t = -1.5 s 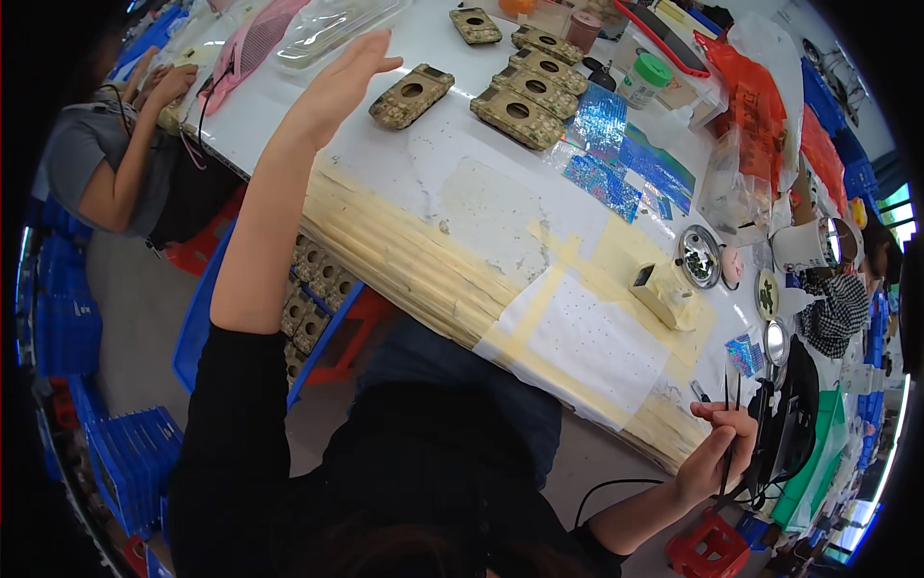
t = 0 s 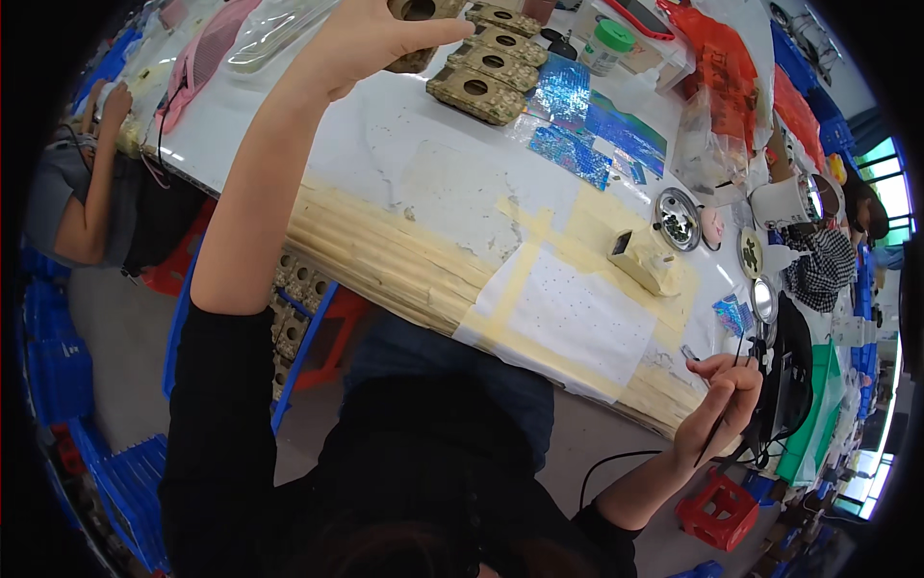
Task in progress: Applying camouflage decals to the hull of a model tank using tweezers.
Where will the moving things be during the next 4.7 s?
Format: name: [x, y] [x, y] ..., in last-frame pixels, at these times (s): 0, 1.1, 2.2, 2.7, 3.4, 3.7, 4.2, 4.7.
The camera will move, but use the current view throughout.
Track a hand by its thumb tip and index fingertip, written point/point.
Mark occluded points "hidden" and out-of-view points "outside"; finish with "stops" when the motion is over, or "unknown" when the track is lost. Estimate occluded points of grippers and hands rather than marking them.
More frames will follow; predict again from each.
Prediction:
camouflage model tank hull: [419, 26] [615, 210] hidden [609, 214] [604, 178] [602, 180] stops
black tweezers: [725, 400] [749, 338] [698, 300] [722, 330] [706, 356] [656, 367] [680, 346] [659, 320]
thin needle applicator with tan handle: hidden [718, 284] [658, 257] [705, 279] [670, 267] stops
left hand: [472, 50]/[477, 2] [601, 152]/[627, 162] unknown
right hand: [725, 377]/[716, 380] [713, 284]/[731, 280] [657, 257]/[675, 257] [714, 281]/[720, 285] [722, 355]/[725, 292] [628, 347]/[663, 314] [660, 333]/[659, 323] [636, 303]/[635, 307]

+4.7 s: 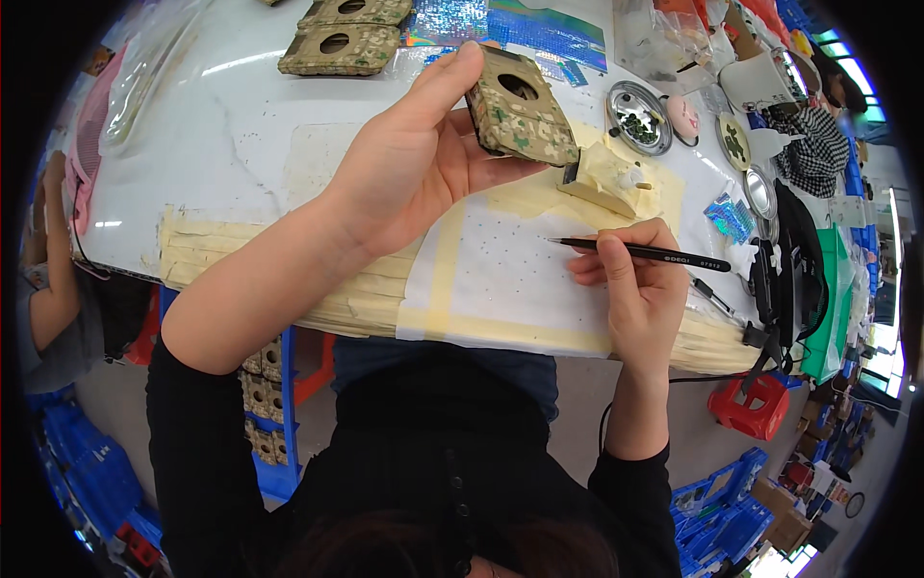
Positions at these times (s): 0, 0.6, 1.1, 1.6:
black tweezers: [642, 253] [639, 252] [646, 251] [718, 232]
right hand: [608, 238]/[608, 242] [602, 236]/[603, 242] [611, 237]/[611, 241] [689, 201]/[683, 193]

